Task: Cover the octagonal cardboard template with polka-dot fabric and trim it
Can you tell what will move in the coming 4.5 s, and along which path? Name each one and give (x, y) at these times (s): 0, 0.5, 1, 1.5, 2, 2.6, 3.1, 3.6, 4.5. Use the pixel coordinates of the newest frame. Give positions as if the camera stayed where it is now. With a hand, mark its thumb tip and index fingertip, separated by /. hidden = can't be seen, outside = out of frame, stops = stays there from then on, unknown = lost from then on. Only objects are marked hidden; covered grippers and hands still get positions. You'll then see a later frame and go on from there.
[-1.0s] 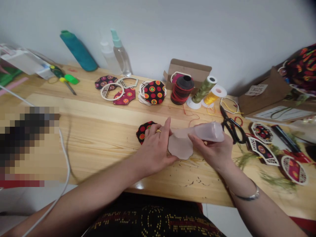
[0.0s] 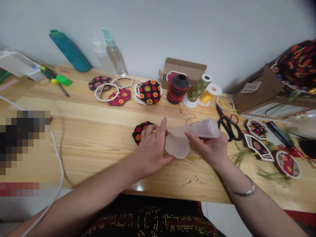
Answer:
translucent plastic glue bottle: (200, 129) (206, 125) (204, 126) (202, 128) (216, 119) (212, 124) (215, 126) (219, 127) (220, 135)
right hand: (187, 132)/(192, 134) (193, 128)/(196, 133) (192, 129)/(196, 134) (188, 132)/(193, 136) (214, 115)/(211, 122) (203, 123)/(202, 130) (201, 128)/(206, 134) (205, 130)/(210, 133) (205, 138)/(211, 141)

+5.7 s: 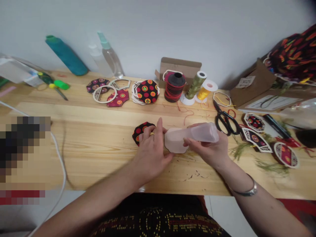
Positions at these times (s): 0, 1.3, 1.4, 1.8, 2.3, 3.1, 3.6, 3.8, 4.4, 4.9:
translucent plastic glue bottle: (198, 134) (196, 135) (195, 136) (195, 137) (206, 135) (202, 140) (202, 141) (203, 141) (217, 138) (225, 133)
left hand: (172, 150)/(163, 116) (172, 150)/(163, 116) (171, 150)/(163, 116) (172, 150)/(163, 116) (167, 152)/(165, 117) (163, 147)/(163, 115) stops
right hand: (185, 139)/(189, 131) (183, 141)/(187, 132) (182, 140)/(187, 131) (182, 143)/(186, 137) (193, 139)/(197, 135) (188, 147)/(191, 142) (189, 147)/(193, 144) (190, 148)/(194, 142) (202, 145)/(205, 141) (207, 139)/(210, 134)

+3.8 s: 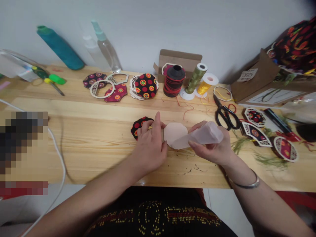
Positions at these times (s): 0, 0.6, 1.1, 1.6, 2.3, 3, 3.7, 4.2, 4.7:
translucent plastic glue bottle: (202, 135) (218, 132) (226, 126) (240, 108) (238, 94) (265, 76) (300, 52) (235, 68) (224, 73)
left hand: (163, 142)/(162, 110) (163, 141)/(161, 111) (162, 142)/(162, 111) (162, 141)/(161, 110) (159, 127)/(157, 111) (154, 128)/(160, 113) (148, 125)/(154, 107) (148, 125)/(153, 110) (138, 119)/(142, 106)
right hand: (189, 142)/(193, 136) (201, 139)/(204, 135) (206, 133)/(210, 128) (226, 120)/(241, 99) (220, 112)/(223, 97) (196, 128)/(195, 135) (262, 79)/(257, 76) (216, 75)/(221, 71) (214, 80)/(218, 76)

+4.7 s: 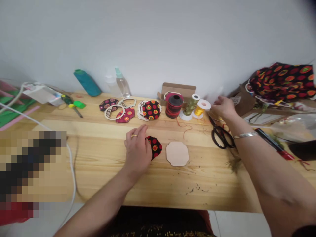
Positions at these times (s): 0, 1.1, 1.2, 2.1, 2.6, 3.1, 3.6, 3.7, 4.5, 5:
black polka-dot fabric piece: (153, 147) (165, 144) (168, 146) (177, 151) (175, 147) (179, 154) (181, 144) (180, 144) (179, 151) (180, 155)
left hand: (146, 138)/(148, 127) (158, 139)/(158, 139) (163, 141)/(161, 140) (164, 143)/(172, 143) (171, 151)/(175, 138) (172, 155)/(176, 141) (169, 147)/(172, 136) (169, 147)/(171, 137) (172, 149)/(170, 148) (172, 153)/(174, 153)
right hand: (209, 104)/(212, 101) (191, 133)/(190, 137) (188, 142)/(182, 132) (183, 143)/(184, 142) (190, 133)/(184, 141) (184, 145)/(186, 145) (191, 137)/(192, 137) (191, 138)/(191, 138) (184, 145)/(189, 145) (184, 149)/(190, 150)

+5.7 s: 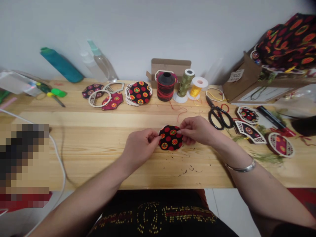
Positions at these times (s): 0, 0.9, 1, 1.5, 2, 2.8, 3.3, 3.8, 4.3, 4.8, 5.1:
left hand: (160, 136)/(160, 139) (161, 138)/(162, 137) (164, 145)/(165, 147) (160, 145)/(158, 151) (151, 136)/(155, 133) (162, 139)/(163, 136) (169, 148)/(167, 144) (169, 148)/(166, 152) (165, 145)/(163, 144) (168, 148)/(162, 149) (169, 147)/(157, 131)
right hand: (175, 133)/(181, 134) (186, 121)/(184, 121) (193, 127)/(185, 129) (190, 131)/(183, 137) (194, 126)/(190, 129) (181, 126)/(179, 128) (181, 128)/(178, 130) stops

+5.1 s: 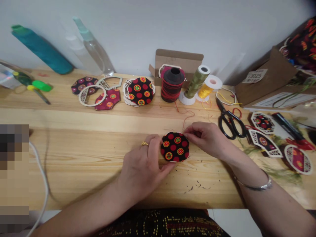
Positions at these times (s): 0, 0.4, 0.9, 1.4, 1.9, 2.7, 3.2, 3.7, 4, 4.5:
left hand: (173, 159)/(161, 140) (173, 159)/(161, 138) (169, 157)/(161, 141) (171, 160)/(165, 144) (171, 161)/(166, 145) (168, 157)/(161, 137) (157, 156)/(160, 129) stops
right hand: (186, 134)/(184, 138) (186, 134)/(184, 137) (186, 134)/(185, 137) (186, 134)/(185, 137) (186, 133)/(185, 136) (184, 133)/(183, 131) (176, 156)/(166, 149) (177, 156)/(166, 151) (178, 156)/(167, 154) (193, 135)/(191, 136)

